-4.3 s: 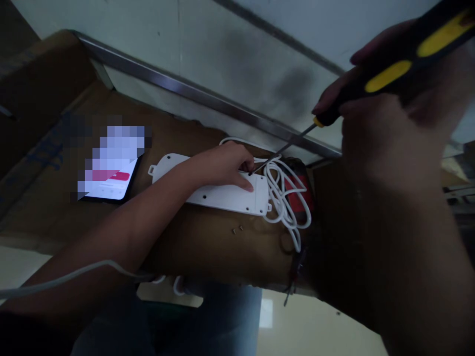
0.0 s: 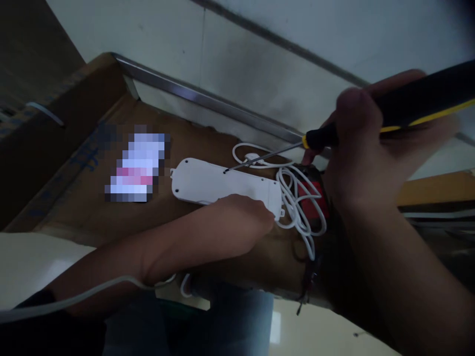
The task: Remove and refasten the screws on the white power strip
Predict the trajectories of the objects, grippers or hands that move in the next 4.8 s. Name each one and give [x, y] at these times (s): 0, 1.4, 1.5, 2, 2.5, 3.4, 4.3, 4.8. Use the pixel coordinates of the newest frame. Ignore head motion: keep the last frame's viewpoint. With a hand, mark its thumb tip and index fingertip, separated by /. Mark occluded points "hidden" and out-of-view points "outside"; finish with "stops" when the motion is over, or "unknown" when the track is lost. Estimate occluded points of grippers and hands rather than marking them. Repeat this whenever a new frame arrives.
black and yellow screwdriver: [364, 121] [303, 52] [312, 56] [297, 52] [298, 62] [313, 35] [307, 33] [304, 31]
left hand: [250, 225]/[250, 232] [255, 137]/[256, 152] [252, 144]/[255, 149] [236, 199]/[233, 170] [241, 161]/[241, 166] [242, 163]/[237, 164] [243, 160]/[239, 158] [244, 159]/[248, 157]

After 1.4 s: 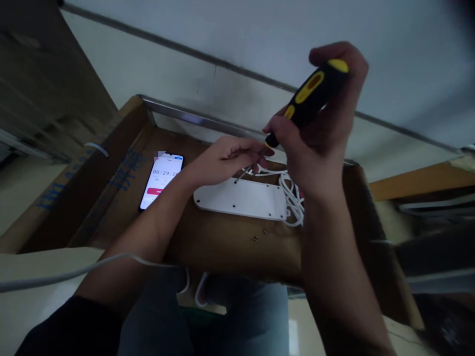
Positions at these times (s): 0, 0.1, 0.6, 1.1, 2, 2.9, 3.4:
left hand: [265, 157]/[265, 167] [263, 162]/[264, 164] [248, 205]/[243, 180] [251, 173]/[251, 176] [252, 174]/[247, 175] [253, 172]/[248, 170] [254, 171]/[256, 169]
right hand: [273, 132]/[311, 57] [280, 127]/[308, 65] [296, 57]/[296, 97] [283, 81]/[298, 91] [324, 87]/[315, 66] unknown

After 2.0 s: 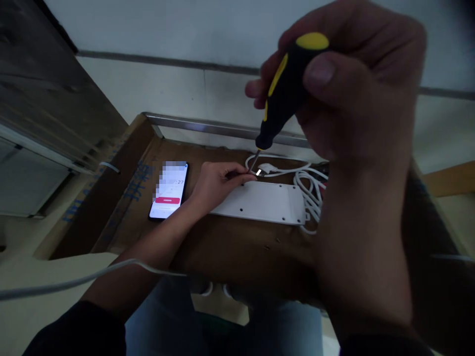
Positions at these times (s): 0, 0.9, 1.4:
left hand: [255, 177]/[251, 178] [255, 175]/[252, 173] [256, 174]/[260, 170]

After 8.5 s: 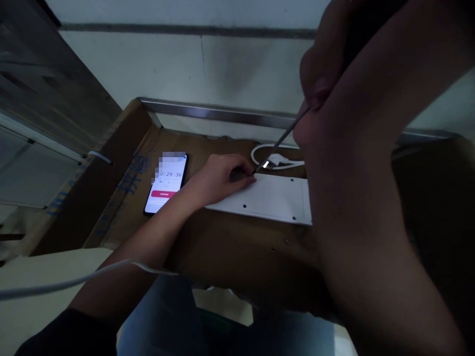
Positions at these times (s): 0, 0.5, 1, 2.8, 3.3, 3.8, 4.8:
black and yellow screwdriver: hidden hidden hidden hidden [269, 136] [268, 144] [283, 157]
left hand: [252, 179]/[251, 177] [264, 245]/[259, 248] [270, 253]/[268, 243] [243, 204]/[241, 192] [245, 201]/[240, 186] [242, 200]/[241, 188] [241, 202]/[245, 190]

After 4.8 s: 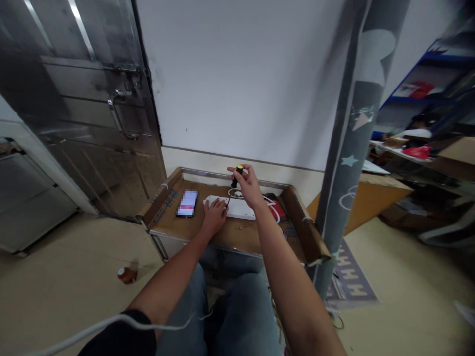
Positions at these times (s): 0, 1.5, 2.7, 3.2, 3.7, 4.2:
left hand: [226, 209]/[228, 205] [226, 211]/[227, 205] [233, 197]/[231, 197] [235, 198]/[229, 196] [226, 210]/[232, 196] [235, 198]/[234, 199]
right hand: [232, 170]/[230, 168] [232, 172]/[227, 171] [227, 182]/[234, 177] [225, 184]/[230, 179] [228, 183]/[232, 178] [229, 183]/[234, 176]

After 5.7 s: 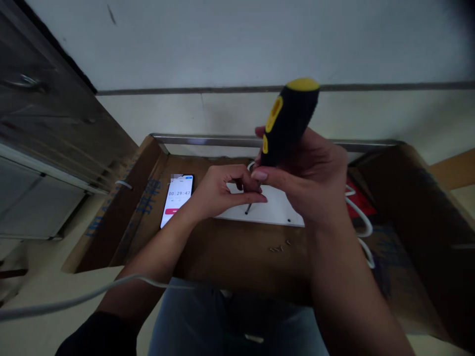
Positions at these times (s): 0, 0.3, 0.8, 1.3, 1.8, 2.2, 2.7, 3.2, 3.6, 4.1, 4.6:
black and yellow screwdriver: [279, 135] [282, 126] [283, 126] [276, 131] [278, 137] [281, 134] [278, 133] [290, 141] [282, 131] [308, 131] [308, 133]
left hand: [271, 203]/[253, 195] [255, 207]/[254, 199] [252, 209]/[255, 207] [255, 211]/[254, 211] [257, 215]/[249, 210] [260, 215]/[261, 206] [267, 210]/[251, 203] [264, 205]/[257, 200] [259, 222]/[257, 191] [240, 225]/[256, 187] [240, 225]/[255, 187]
right hand: [247, 182]/[256, 143] [253, 172]/[263, 136] [253, 177]/[269, 135] [252, 182]/[262, 143] [248, 194]/[251, 150] [253, 187]/[267, 154] [249, 188]/[261, 156] [254, 192]/[255, 166] [261, 174]/[254, 157] [253, 171]/[266, 169] [255, 159]/[263, 167]

